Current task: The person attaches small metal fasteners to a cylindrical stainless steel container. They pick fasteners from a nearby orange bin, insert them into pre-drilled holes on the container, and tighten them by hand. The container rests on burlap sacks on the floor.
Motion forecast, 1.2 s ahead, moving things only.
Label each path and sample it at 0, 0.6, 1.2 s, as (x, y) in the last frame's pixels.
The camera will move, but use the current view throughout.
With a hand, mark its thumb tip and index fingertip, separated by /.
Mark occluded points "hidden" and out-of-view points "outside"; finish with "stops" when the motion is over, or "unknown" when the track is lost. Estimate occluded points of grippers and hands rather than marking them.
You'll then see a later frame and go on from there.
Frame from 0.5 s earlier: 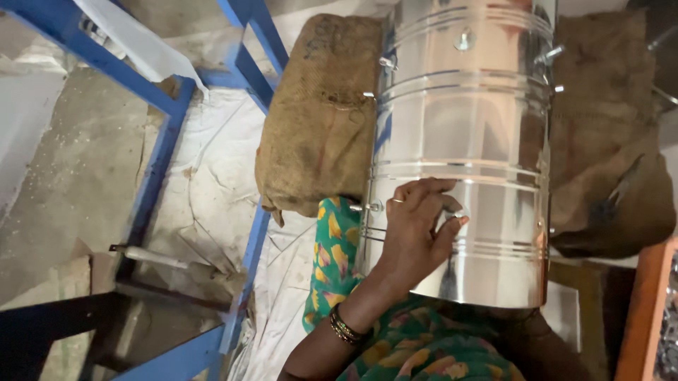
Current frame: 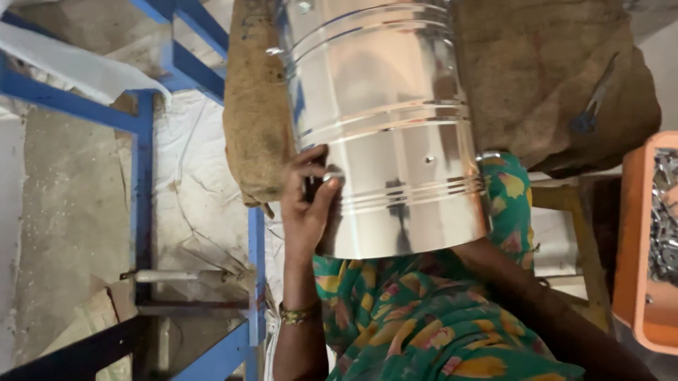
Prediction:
left hand: (336, 178)/(327, 169) (334, 183)/(327, 178) (306, 193)/(301, 187)
right hand: (434, 219)/(429, 211) (482, 199)/(490, 159) (473, 220)/(486, 182)

